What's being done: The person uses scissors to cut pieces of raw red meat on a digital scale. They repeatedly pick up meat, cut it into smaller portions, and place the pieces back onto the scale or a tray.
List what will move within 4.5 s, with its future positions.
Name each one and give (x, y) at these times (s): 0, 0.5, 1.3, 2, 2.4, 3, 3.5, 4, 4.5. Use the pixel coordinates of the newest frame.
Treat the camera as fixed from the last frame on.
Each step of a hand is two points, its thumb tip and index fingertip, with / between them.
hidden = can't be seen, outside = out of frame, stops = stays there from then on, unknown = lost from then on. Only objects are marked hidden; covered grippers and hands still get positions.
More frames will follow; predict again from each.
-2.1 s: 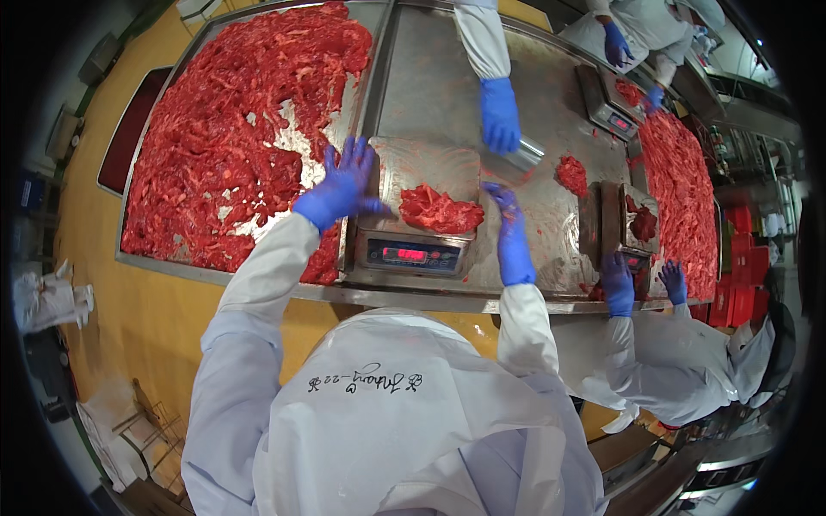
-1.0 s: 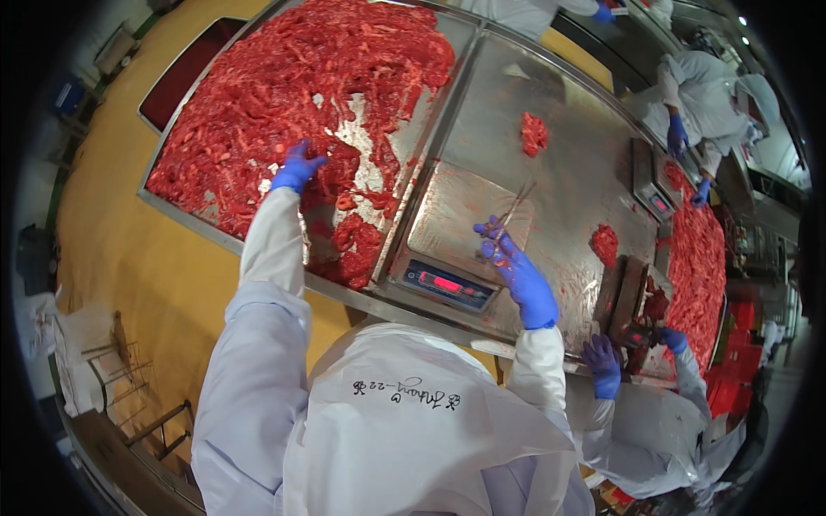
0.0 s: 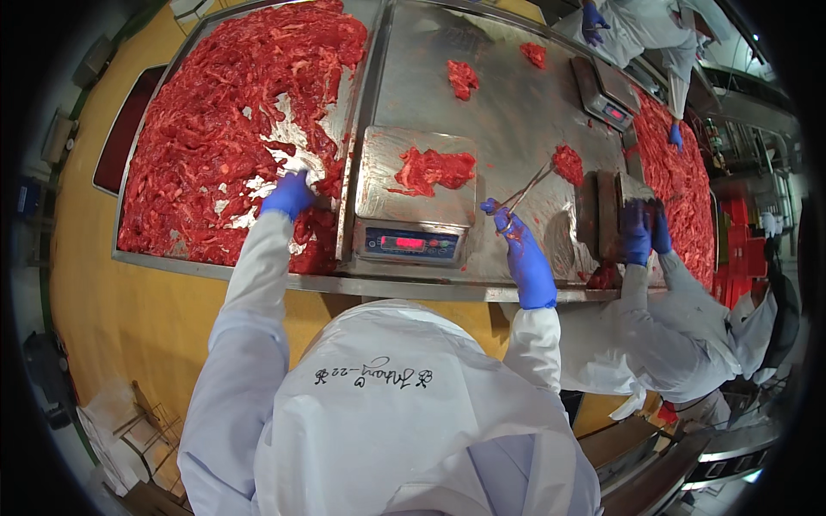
metal scissors: (519, 196) (508, 171) (522, 184) (503, 190) (501, 192) (458, 182) (457, 154) (455, 123) (428, 158)
raw red meat portion: (435, 170) (435, 170) (435, 170) (435, 170) (435, 170) (435, 196) (517, 186) (449, 103) (449, 103)
left hand: (315, 196)/(311, 175) (396, 161)/(398, 144) (317, 168)/(313, 154) (316, 217)/(316, 216) (362, 170)/(365, 153) (402, 189)/(380, 140) (442, 200)/(451, 160) (231, 221)/(222, 214) (324, 214)/(320, 206)
right hand: (502, 228)/(491, 209) (496, 210)/(486, 189) (521, 190)/(505, 179) (498, 207)/(482, 198) (499, 210)/(477, 212) (476, 185)/(463, 178) (551, 183)/(530, 158) (469, 142)/(462, 122) (399, 176)/(400, 168)

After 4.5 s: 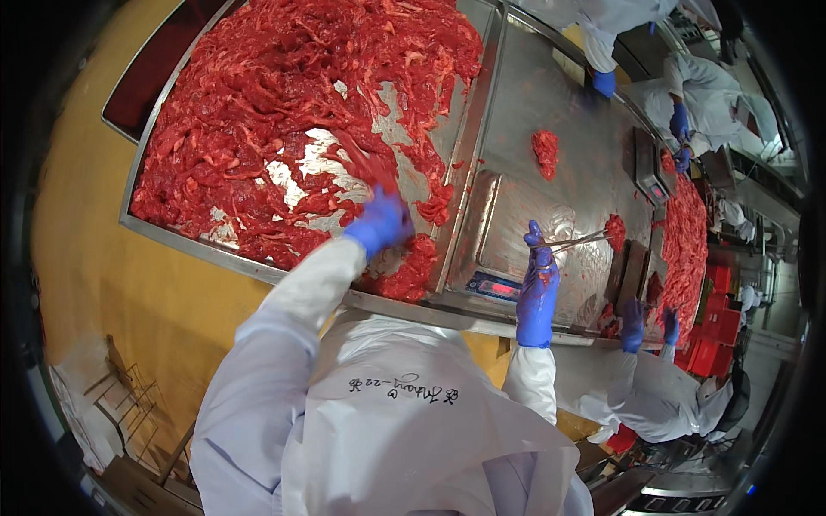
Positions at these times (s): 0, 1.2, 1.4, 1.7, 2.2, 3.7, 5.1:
metal scissors: (568, 243) (612, 282) (607, 288) (583, 228) (592, 280) (574, 218) (572, 262)
elongated raw red meat portion: (374, 174) (536, 235) (536, 235) (537, 218) (560, 128) stops
left hand: (409, 232)/(403, 220) (540, 218)/(544, 200) (431, 217)/(410, 195) (536, 261)/(541, 225) (456, 242)/(418, 210) (273, 147)/(243, 124) (396, 237)/(396, 216)
right hand: (544, 252)/(531, 233) (603, 291)/(590, 269) (594, 293)/(586, 276) (581, 246)/(571, 224) (592, 284)/(584, 263) (566, 229)/(549, 197) (570, 278)/(549, 258)

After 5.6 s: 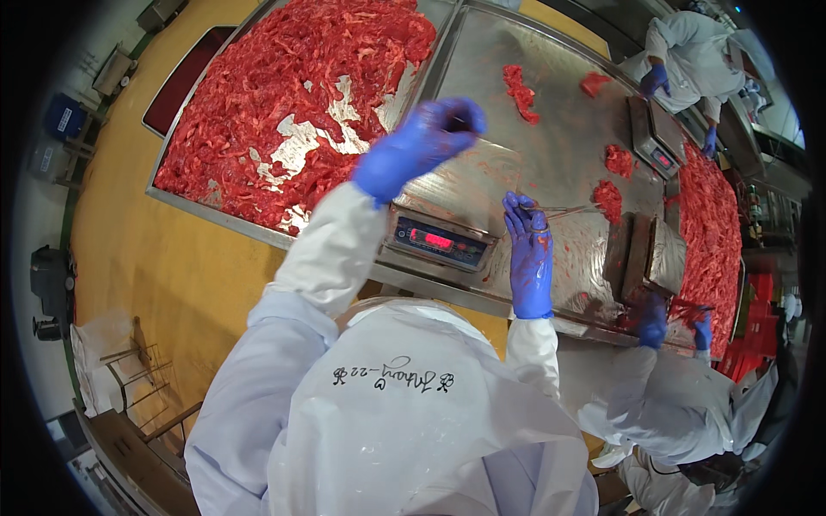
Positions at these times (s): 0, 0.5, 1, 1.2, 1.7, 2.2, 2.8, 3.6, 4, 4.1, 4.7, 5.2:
metal scissors: (552, 210) (553, 241) (551, 222) (564, 247) (536, 200) (558, 205) (430, 222) (495, 232) (531, 228) (546, 239) (461, 222) (425, 201)
raw red meat portion: hidden (354, 186) (481, 185) (459, 178) stops
left hand: (468, 147)/(473, 140) (351, 176)/(355, 167) (458, 182)/(467, 163) (387, 137)/(389, 122) (414, 160)/(413, 131) (447, 150)/(449, 146) (386, 185)/(387, 166) (296, 172)/(282, 152) (332, 172)/(331, 161) (318, 167)/(315, 146) (394, 190)/(398, 176) (401, 193)/(405, 179)
right hand: (543, 227)/(520, 198) (540, 250)/(520, 228) (540, 243)/(524, 212) (549, 249)/(540, 229) (541, 198)/(518, 182) (559, 215)/(530, 198) (435, 217)/(413, 249) (507, 226)/(480, 251) (544, 231)/(515, 243) (549, 234)/(521, 243) (471, 223)/(451, 262) (431, 204)/(420, 229)

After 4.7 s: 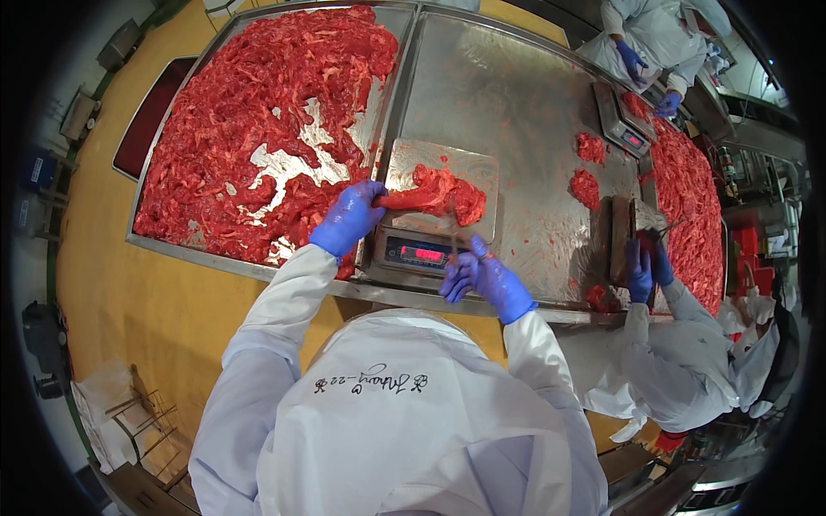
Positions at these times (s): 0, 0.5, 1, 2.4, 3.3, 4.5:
metal scissors: (454, 235) (416, 218) (438, 208) (464, 150) hidden (486, 175)
raw red meat portion: (449, 196) (449, 196) (449, 196) (458, 200) (487, 104) (487, 104)
left hand: (383, 208)/(385, 194) (390, 211)/(391, 196) (337, 170)/(338, 160) (448, 175)/(441, 146) (311, 166)/(310, 145) (474, 219)/(461, 167)
right hand: (465, 235)/(448, 274) (423, 221)/(414, 245) (444, 208)/(437, 232) (456, 166)/(448, 162) (553, 168)/(538, 146) (479, 182)/(474, 167)

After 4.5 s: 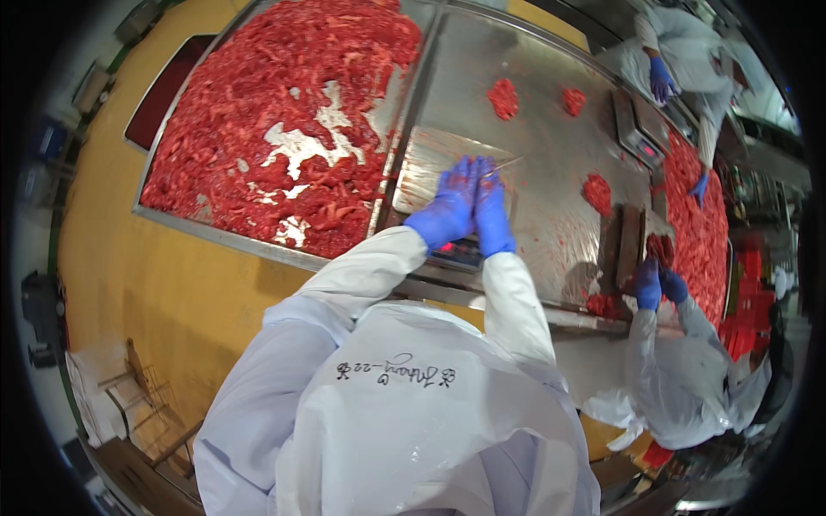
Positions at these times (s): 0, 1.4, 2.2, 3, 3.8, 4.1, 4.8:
metal scissors: (497, 169) (544, 213) (450, 214) (458, 214) (557, 248) (518, 167) (534, 176)
raw red meat portion: hidden (465, 182) (473, 180) (473, 180) (473, 180) (478, 181) (541, 212)
left hand: (483, 212)/(473, 160) (434, 180)/(436, 161) (417, 179)/(417, 175) (355, 143)/(357, 136) (332, 168)/(317, 160) (456, 172)/(435, 136) (536, 213)/(542, 189)
right hand: (490, 176)/(485, 160) (539, 225)/(513, 206) (471, 220)/(448, 248) (470, 213)/(451, 240) (563, 257)/(533, 267) (520, 179)/(507, 166) (561, 211)/(540, 195)

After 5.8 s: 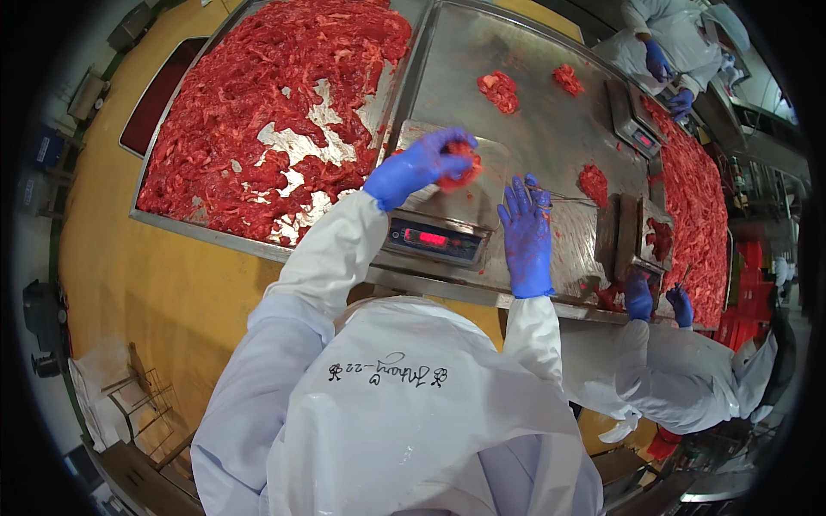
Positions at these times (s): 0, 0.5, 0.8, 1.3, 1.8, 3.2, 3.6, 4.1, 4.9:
metal scissors: (556, 197) (518, 199) (460, 219) (434, 219) (422, 211) (522, 179) (446, 211) (423, 212) (422, 194)
left hand: (458, 154)/(457, 145) (442, 191)/(451, 175) (412, 190)/(410, 185) (408, 197)/(406, 193) (401, 195)/(398, 190) (430, 175)/(432, 159) (409, 173)/(409, 169) (378, 166)/(379, 161) (366, 171)/(366, 165)
right hand: (548, 206)/(529, 180) (532, 189)/(508, 187) (472, 231)/(453, 263) (447, 228)/(438, 253) (418, 218)/(414, 235) (522, 178)/(498, 192) (452, 209)/(439, 239) (425, 235)/(415, 252) (418, 192)/(410, 223)

